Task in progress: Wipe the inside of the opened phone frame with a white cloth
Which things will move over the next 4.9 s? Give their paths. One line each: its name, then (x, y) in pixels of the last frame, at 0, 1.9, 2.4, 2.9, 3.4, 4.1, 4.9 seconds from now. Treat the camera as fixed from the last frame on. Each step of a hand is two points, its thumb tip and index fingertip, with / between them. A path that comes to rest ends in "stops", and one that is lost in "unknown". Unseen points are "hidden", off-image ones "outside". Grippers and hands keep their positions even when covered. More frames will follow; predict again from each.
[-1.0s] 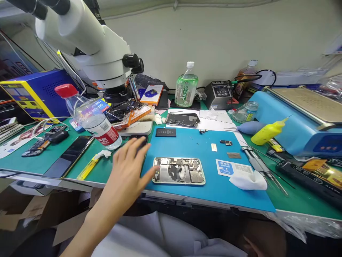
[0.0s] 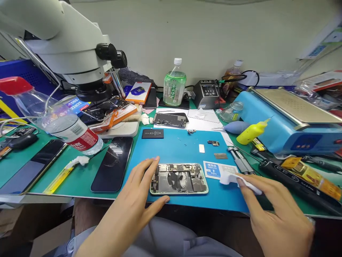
white cloth: (239, 181) (189, 190) (152, 185) (150, 184) (150, 184) (152, 184) (170, 184)
left hand: (163, 193)/(160, 159) (160, 193)/(153, 157) (158, 192)/(153, 156) (157, 190)/(154, 157) stops
right hand: (240, 182)/(236, 177) (190, 195)/(181, 183) (167, 182)/(157, 183) (169, 188)/(158, 186) (165, 189)/(157, 187) (165, 184)/(160, 182) (180, 185)/(170, 183)

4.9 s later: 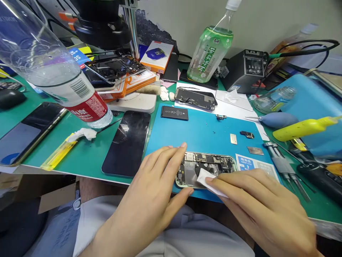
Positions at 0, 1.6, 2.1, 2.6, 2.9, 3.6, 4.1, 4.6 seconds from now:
white cloth: (211, 183) (212, 180) (306, 206) (322, 206) (327, 213) (272, 201) (307, 215) (311, 214)
left hand: (190, 185)/(188, 146) (187, 185)/(188, 144) (185, 184)/(193, 146) (186, 183)/(190, 146) (186, 183)/(191, 149) (192, 184)/(192, 151) (194, 184)/(191, 151) (197, 187)/(190, 149)
right hand: (220, 185)/(208, 181) (226, 174)/(217, 171) (311, 204)/(307, 203) (322, 200)/(311, 198) (328, 204)/(311, 202) (272, 213)/(261, 201) (327, 213)/(290, 193) (341, 213)/(293, 189)

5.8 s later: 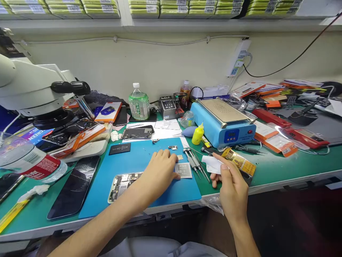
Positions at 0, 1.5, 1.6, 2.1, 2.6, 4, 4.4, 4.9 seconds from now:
white cloth: (213, 165) (191, 171) stops
blue and white wipe packet: (181, 171) (129, 254) (127, 256) outside outside hidden hidden outside
left hand: (177, 173)/(177, 162) (119, 241)/(125, 256) (121, 242)/(124, 256) (120, 254)/outside outside outside outside outside
right hand: (221, 163)/(212, 154) (127, 246)/(136, 251) (124, 251)/outside outside outside unknown

